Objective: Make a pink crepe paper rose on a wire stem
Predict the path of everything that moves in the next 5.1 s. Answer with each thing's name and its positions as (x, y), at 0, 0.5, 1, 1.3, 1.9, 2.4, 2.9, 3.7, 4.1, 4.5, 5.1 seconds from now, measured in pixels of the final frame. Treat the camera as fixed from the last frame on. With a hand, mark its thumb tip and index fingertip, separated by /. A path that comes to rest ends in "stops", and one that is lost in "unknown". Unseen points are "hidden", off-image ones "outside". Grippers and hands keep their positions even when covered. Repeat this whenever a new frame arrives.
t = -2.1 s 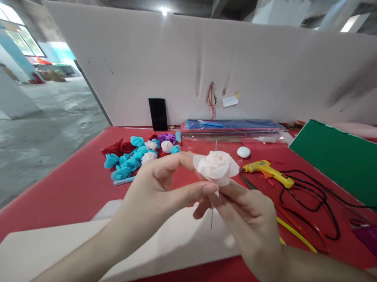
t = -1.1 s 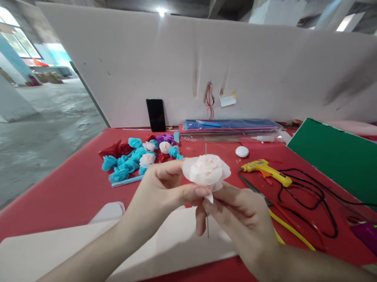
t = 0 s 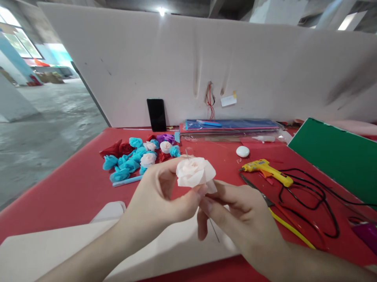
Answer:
pink crepe paper rose on wire stem: (196, 174) (193, 176) (189, 177) (187, 180) (197, 181) (196, 181) (201, 175) (199, 176) (196, 179) (192, 178) (188, 182)
left hand: (208, 185)/(208, 187) (211, 190)/(210, 192) (211, 194)/(212, 193) (211, 196)/(208, 196) (198, 208)/(214, 180) (203, 193)/(193, 202) (207, 199)/(210, 196) (214, 197)/(213, 195) (215, 195)/(209, 200) (212, 195)/(204, 198) (212, 205)/(200, 200)
right hand: (199, 199)/(198, 227) (199, 197)/(193, 229) (200, 201)/(198, 231) (196, 201)/(192, 236) (210, 200)/(206, 230) (207, 197)/(203, 232) (208, 196)/(209, 231) (203, 198)/(209, 242) (204, 198)/(211, 242) (202, 199)/(211, 244) (199, 198)/(208, 249)

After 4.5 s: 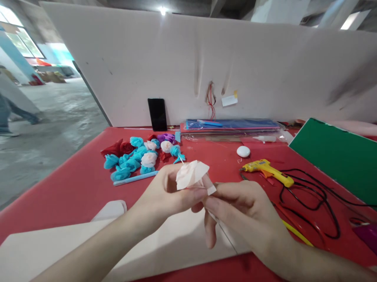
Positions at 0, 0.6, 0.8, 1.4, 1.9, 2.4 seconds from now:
pink crepe paper rose on wire stem: (193, 177) (189, 181) (186, 184) (183, 183) (197, 181) (200, 175)
left hand: (213, 195)/(204, 197) (212, 205)/(201, 199) (209, 213)/(198, 203) (207, 209)/(198, 205) (217, 194)/(208, 194) (210, 191)/(207, 201)
right hand: (203, 198)/(211, 243) (200, 198)/(209, 248) (201, 204)/(204, 247) (204, 206)/(194, 245) (212, 196)/(209, 220) (205, 193)/(201, 228)

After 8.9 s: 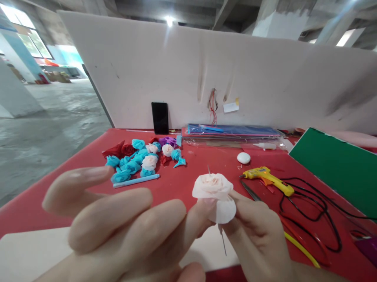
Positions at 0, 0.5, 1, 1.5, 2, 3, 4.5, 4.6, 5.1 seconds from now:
pink crepe paper rose on wire stem: (214, 194) (216, 193) (214, 197) (213, 198) (213, 203) (202, 214) (201, 241) (202, 243) (204, 242)
right hand: (214, 210)/(201, 239) (216, 203)/(196, 220) (215, 211)/(192, 250) (215, 214)/(195, 251) (216, 219)/(207, 247) (215, 217)/(220, 243) (217, 224)/(216, 245) (217, 225)/(211, 245) (213, 226)/(220, 247)

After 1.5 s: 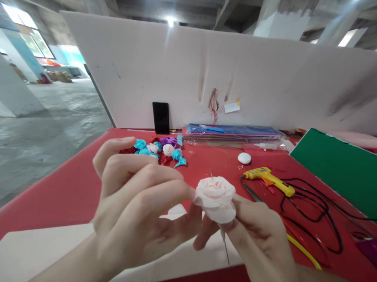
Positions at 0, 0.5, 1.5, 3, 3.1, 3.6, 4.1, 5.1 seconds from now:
pink crepe paper rose on wire stem: (215, 198) (215, 202) (204, 213) (202, 241) (204, 243) (205, 242) (205, 234) (206, 260)
left hand: (198, 189)/(186, 199) (194, 197)/(199, 200) (224, 230)/(212, 183) (206, 227)/(202, 244) (206, 231)/(204, 244) (204, 243)/(204, 246) (205, 225)/(210, 236) (209, 244)/(217, 254)
right hand: (217, 213)/(197, 251) (218, 219)/(209, 246) (217, 217)/(221, 243) (219, 224)/(217, 245) (218, 225)/(212, 245) (215, 225)/(221, 247) (214, 221)/(212, 238) (221, 238)/(231, 262)

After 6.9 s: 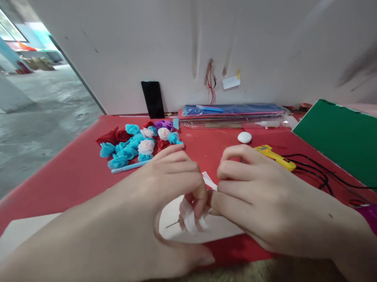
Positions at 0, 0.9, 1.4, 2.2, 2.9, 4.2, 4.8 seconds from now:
pink crepe paper rose on wire stem: (193, 217) (193, 218) (195, 216) (196, 211) (201, 211) (200, 209) (198, 206)
left hand: (204, 236)/(195, 217) (200, 219)/(188, 229) (205, 221)/(208, 222) (199, 212)/(205, 223) (201, 216)/(215, 212) (185, 219)/(211, 215) (186, 214)/(208, 213)
right hand: (220, 199)/(228, 215) (222, 200)/(226, 215) (223, 206)/(229, 225) (219, 205)/(229, 226) (218, 207)/(230, 229) (217, 202)/(225, 227) (217, 199)/(222, 223)

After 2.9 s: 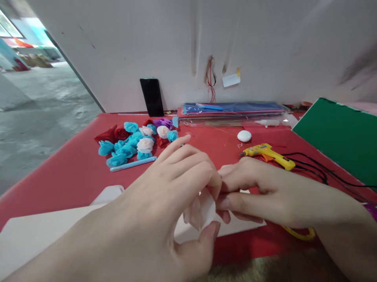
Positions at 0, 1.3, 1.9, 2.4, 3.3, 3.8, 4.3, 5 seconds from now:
pink crepe paper rose on wire stem: (200, 209) (199, 208) (197, 204) (191, 190) (206, 193) (225, 181) (223, 195) (203, 176)
left hand: (200, 215)/(214, 210) (184, 217)/(210, 213) (185, 212)/(207, 211) (173, 172)/(202, 172) (179, 144)/(206, 160) (203, 173)/(212, 161) (212, 195)/(223, 197) (203, 189)/(200, 189)
right hand: (217, 205)/(229, 227) (216, 201)/(225, 225) (216, 197)/(221, 222) (208, 190)/(226, 214) (211, 183)/(220, 209) (218, 175)/(216, 185) (209, 191)/(239, 195) (207, 187)/(203, 208)

